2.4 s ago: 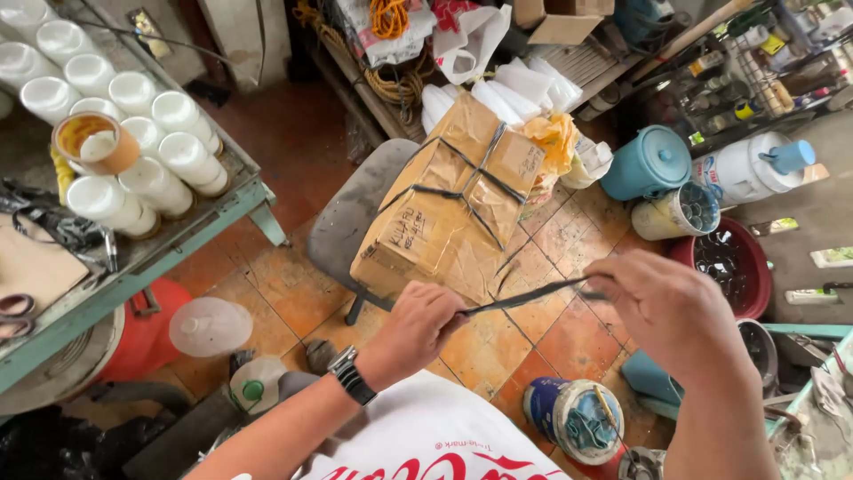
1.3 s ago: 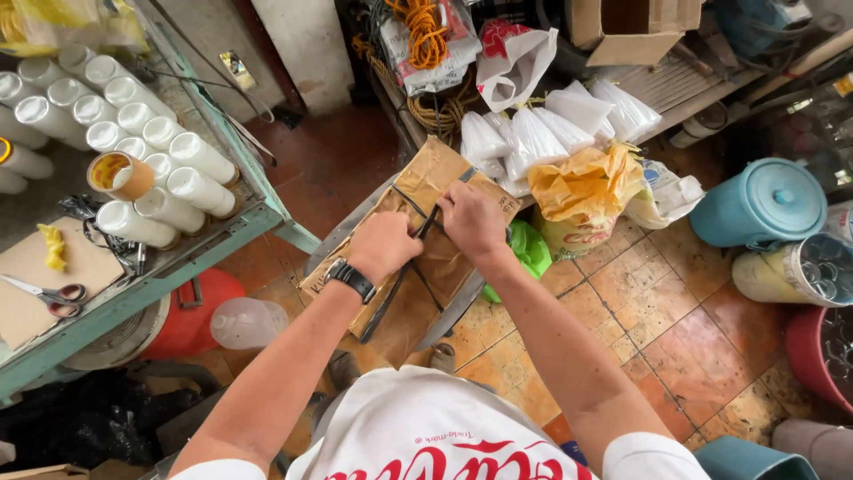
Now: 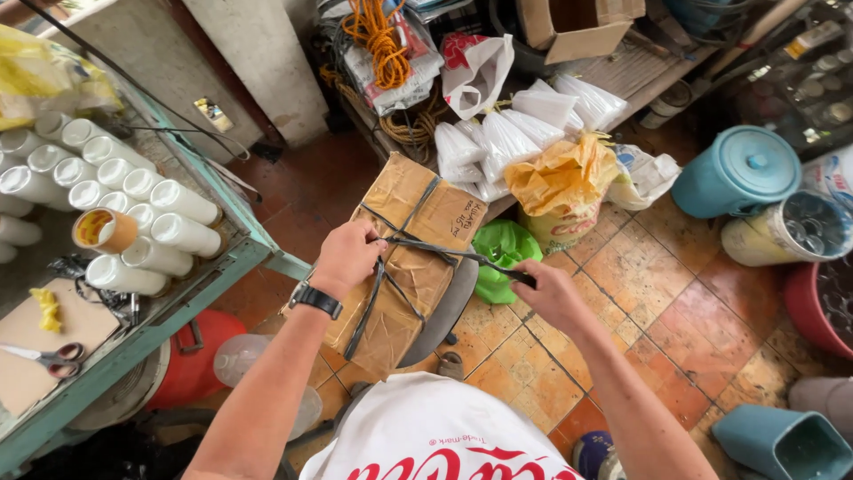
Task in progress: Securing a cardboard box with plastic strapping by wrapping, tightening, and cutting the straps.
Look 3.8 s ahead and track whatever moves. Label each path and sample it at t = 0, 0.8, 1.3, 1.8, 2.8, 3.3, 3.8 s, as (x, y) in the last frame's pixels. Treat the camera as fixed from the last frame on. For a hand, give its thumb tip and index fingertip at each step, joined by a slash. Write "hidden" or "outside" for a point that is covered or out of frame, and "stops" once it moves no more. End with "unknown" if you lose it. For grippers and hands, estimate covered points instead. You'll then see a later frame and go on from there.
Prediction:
black plastic strap: (426, 248) (377, 257) (249, 315) (308, 336) (372, 290) (352, 303) (349, 311)
left hand: (383, 244)/(380, 249) (342, 269)/(353, 267) (124, 429)/(157, 422) (146, 465)/(174, 465) (371, 279)/(378, 285) (344, 295)/(357, 303) (364, 347)/(369, 357)
right hand: (510, 290)/(509, 278) (488, 260)/(500, 228) (426, 282)/(416, 262) (338, 304)/(332, 303) (387, 234)/(433, 207) (394, 225)/(423, 201) (395, 227)/(408, 205)

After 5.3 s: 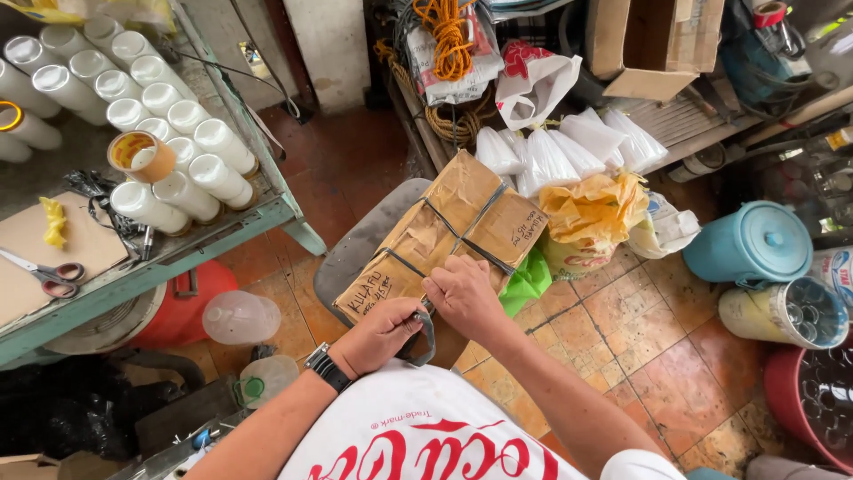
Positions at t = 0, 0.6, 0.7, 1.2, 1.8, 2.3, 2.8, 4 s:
black plastic strap: (426, 309) (393, 314) (388, 314) (366, 302) (396, 319) (458, 328) (456, 347) (460, 323)
left hand: (423, 316)/(422, 331) (380, 295)/(394, 314) (373, 296)/(387, 315) (370, 266)/(378, 277) (374, 298)/(370, 305) (453, 345)/(446, 344) (455, 346)/(453, 351) (465, 330)/(451, 333)
right hand: (424, 286)/(446, 299) (467, 275)/(457, 268) (444, 305)/(450, 284) (397, 362)/(400, 363) (413, 368)/(410, 392) (489, 351)/(486, 348) (485, 346)/(477, 361) (459, 352)/(451, 379)

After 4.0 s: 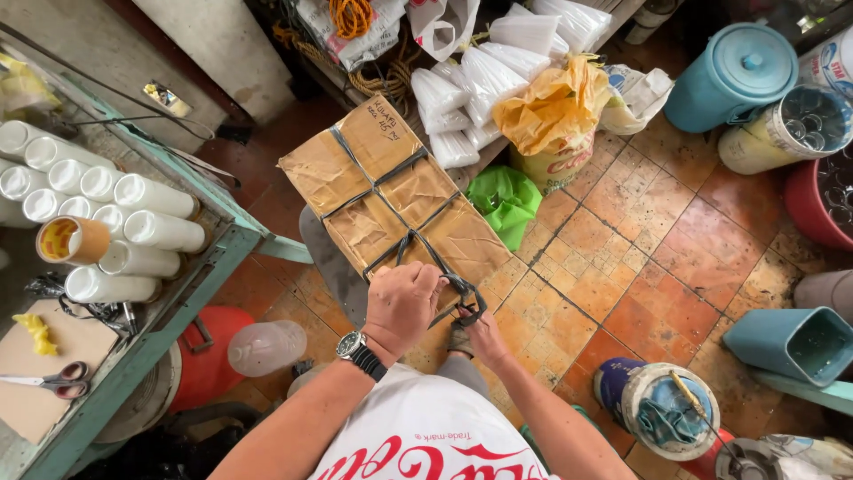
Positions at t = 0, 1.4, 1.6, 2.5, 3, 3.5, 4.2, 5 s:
taped brown cardboard box: (393, 207) (388, 218) (391, 231) (402, 208) (400, 215) (394, 210) (399, 215) (402, 212)
black plastic strap: (446, 273) (398, 260) (416, 321) (448, 301) (463, 296) (447, 293) (440, 285) (429, 283)
left hand: (443, 279)/(431, 287) (455, 342)/(439, 353) (392, 308)/(401, 301) (410, 254)/(420, 223) (454, 277)/(450, 271) (438, 271)/(444, 276) (433, 279)/(437, 285) (421, 266)/(423, 274)
right hand: (462, 300)/(465, 328) (421, 296)/(403, 255) (424, 301)/(425, 322) (480, 330)/(481, 366) (533, 308)/(508, 348) (472, 321)/(471, 306) (461, 315)/(462, 316) (455, 308)/(456, 328)

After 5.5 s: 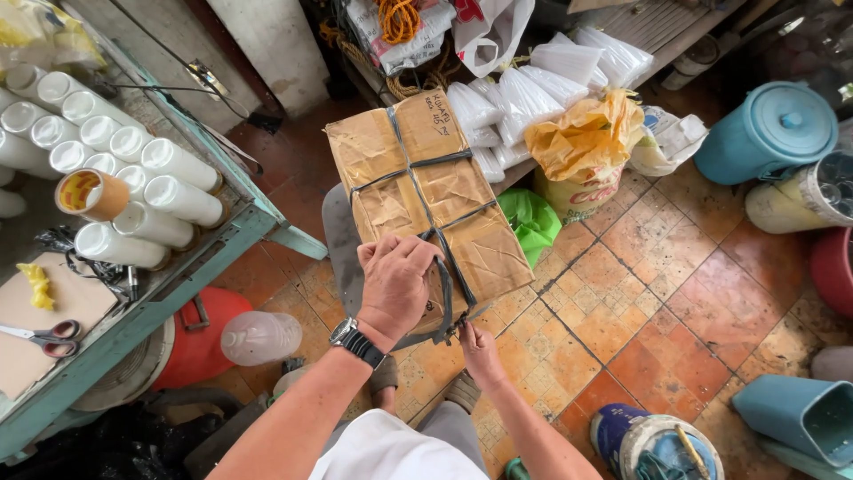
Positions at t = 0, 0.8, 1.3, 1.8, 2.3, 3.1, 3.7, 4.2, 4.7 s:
taped brown cardboard box: (426, 211) (423, 205) (422, 207) (405, 210) (412, 217) (402, 241) (420, 214) (436, 209) (427, 217)
left hand: (434, 256)/(434, 265) (423, 263)/(443, 273) (435, 264)/(440, 270) (434, 270)/(443, 271) (450, 306)/(456, 319) (454, 330)/(481, 322) (440, 255)/(448, 265) (424, 262)/(436, 266) (412, 269)/(425, 272)
right hand: (465, 325)/(464, 348) (485, 340)/(472, 343) (465, 279)/(477, 284) (444, 266)/(458, 269) (444, 270)/(465, 275) (472, 276)/(472, 279) (475, 304)/(468, 310) (582, 268)/(586, 283) (518, 239)/(500, 223)

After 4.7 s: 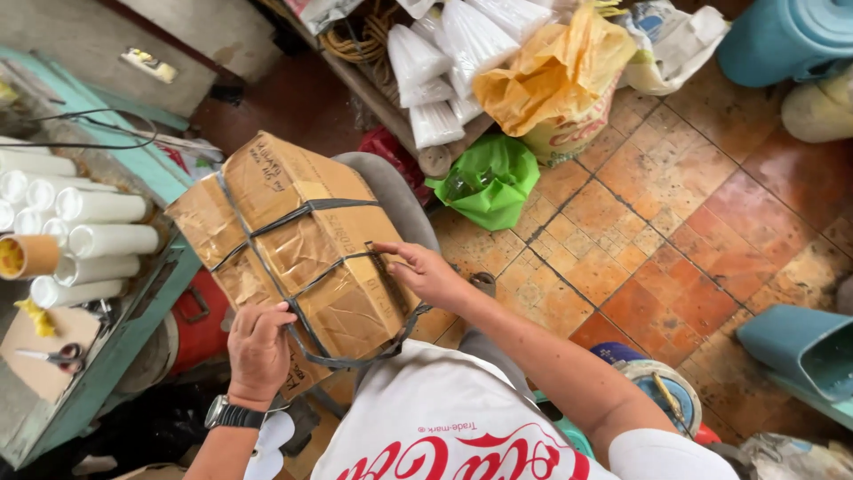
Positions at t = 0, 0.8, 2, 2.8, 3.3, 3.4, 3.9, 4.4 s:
black plastic strap: (307, 333) (316, 321) (312, 316) (311, 303) (292, 328) (292, 328) (285, 338) (277, 343)
left hand: (281, 313)/(291, 316) (294, 311)/(302, 317) (297, 311)/(301, 314) (284, 301)/(292, 303) (269, 319)/(279, 320) (265, 318)/(277, 319) (257, 323)/(271, 325) (244, 332)/(260, 331)
right hand: (391, 266)/(376, 247) (372, 259)/(374, 260) (330, 202)/(328, 197) (284, 174)/(289, 172) (435, 193)/(434, 200) (447, 212)/(444, 217) (424, 258)/(408, 246) (399, 234)/(393, 225)

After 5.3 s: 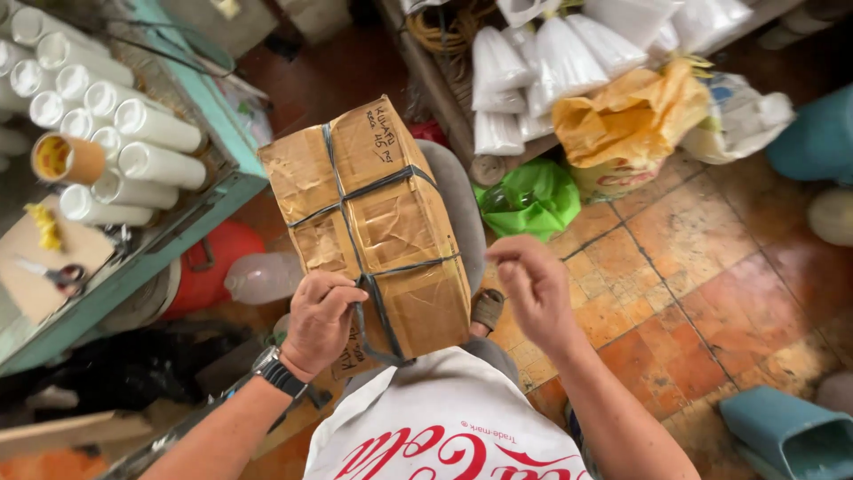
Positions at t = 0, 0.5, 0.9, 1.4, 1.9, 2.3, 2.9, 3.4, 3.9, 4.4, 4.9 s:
taped brown cardboard box: (367, 233) (345, 246) (346, 255) (342, 251) (332, 246) stops
black plastic strap: (373, 300) (396, 291) (387, 305) (408, 305) (395, 279) (397, 273) (396, 292) (397, 270) (402, 255) (405, 270) (409, 266)
left hand: (352, 290)/(361, 297) (396, 292)/(391, 282) (374, 268)/(383, 255) (389, 284)/(385, 292) (383, 292)/(380, 296) (385, 290)/(380, 293) (388, 290)/(383, 295) (396, 285)/(389, 293) (398, 285)/(392, 292) stops
right hand: (498, 261)/(477, 253) (392, 314)/(405, 321) (394, 344)/(387, 339) (439, 331)/(436, 332) (409, 244)/(418, 240) (408, 249)/(421, 249) (407, 257)/(429, 280) (403, 270)/(418, 253) (403, 257)/(404, 253) (421, 263)/(431, 264) (422, 274)/(434, 265)

